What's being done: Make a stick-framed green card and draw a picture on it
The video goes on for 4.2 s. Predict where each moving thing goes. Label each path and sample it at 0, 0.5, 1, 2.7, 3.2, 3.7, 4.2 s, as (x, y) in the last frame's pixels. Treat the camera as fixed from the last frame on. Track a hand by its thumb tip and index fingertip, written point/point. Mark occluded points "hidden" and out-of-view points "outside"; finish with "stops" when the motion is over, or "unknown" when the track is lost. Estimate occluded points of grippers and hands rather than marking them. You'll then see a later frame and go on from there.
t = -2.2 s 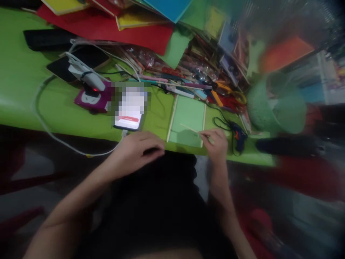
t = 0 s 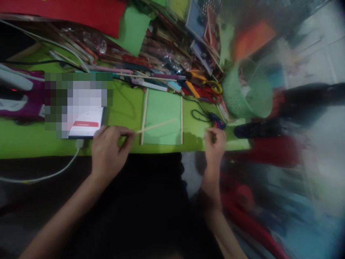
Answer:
thin wooden stick: (155, 127) (142, 111) (122, 99) stops
blue hot glue gun: (217, 122) (221, 125) (243, 133) (171, 150) (166, 151) stops
left hand: (133, 134)/(132, 136) (135, 130)/(134, 130) (147, 139)/(149, 135) (137, 144)/(152, 132) stops
right hand: (207, 133)/(207, 130) (222, 127)/(228, 126) (237, 139)/(235, 131) (178, 152)/(179, 150) (173, 155)/(178, 151) stops

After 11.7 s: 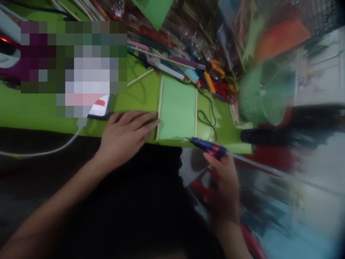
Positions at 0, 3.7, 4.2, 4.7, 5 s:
blue hot glue gun: (210, 148) hidden hidden (240, 124) (231, 122)
left hand: (148, 131)/(159, 121) (147, 131)/(162, 120) (148, 131)/(162, 119) (143, 109)/(152, 97) (138, 79)/(132, 86)

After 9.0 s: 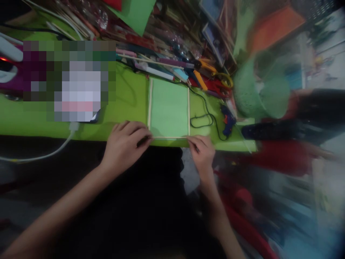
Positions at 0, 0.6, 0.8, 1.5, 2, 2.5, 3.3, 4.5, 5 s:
thin wooden stick: (169, 137) (168, 138) (170, 137) (168, 137) (169, 138) (169, 138) (161, 143) (152, 96) (143, 87)
green card with stick edges: (169, 109) (169, 109) (169, 109) (169, 109) (169, 109) (169, 109) (170, 119) (172, 118) (159, 117)
left hand: (150, 136)/(150, 137) (150, 139)/(149, 135) (147, 138)/(148, 135) (147, 137)/(148, 136) (148, 143)/(153, 136) (147, 143)/(156, 138) (154, 123)/(159, 106) (186, 102)/(189, 105) (179, 119)/(185, 114)
right hand: (190, 141)/(185, 138) (191, 138)/(189, 139) (190, 139)/(188, 139) (190, 141)/(185, 138) (190, 145)/(186, 137) (188, 145)/(184, 137) (197, 120)/(197, 110) (176, 149)/(170, 146) (154, 153)/(150, 152)

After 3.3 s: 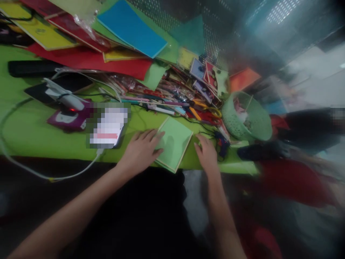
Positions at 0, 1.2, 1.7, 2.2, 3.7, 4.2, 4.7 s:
thin wooden stick: (164, 165) (159, 127) (153, 121) (164, 128) (168, 117) stops
green card with stick edges: (173, 144) (174, 143) (164, 143) (168, 152) (170, 139) stops
left hand: (160, 147)/(164, 133) (185, 130)/(188, 132) (180, 144)/(185, 139) (168, 164)/(177, 151) unknown
right hand: (195, 144)/(195, 135) (178, 170)/(173, 167) (158, 174)/(155, 173) (182, 156)/(181, 149) (182, 154)/(185, 138) unknown

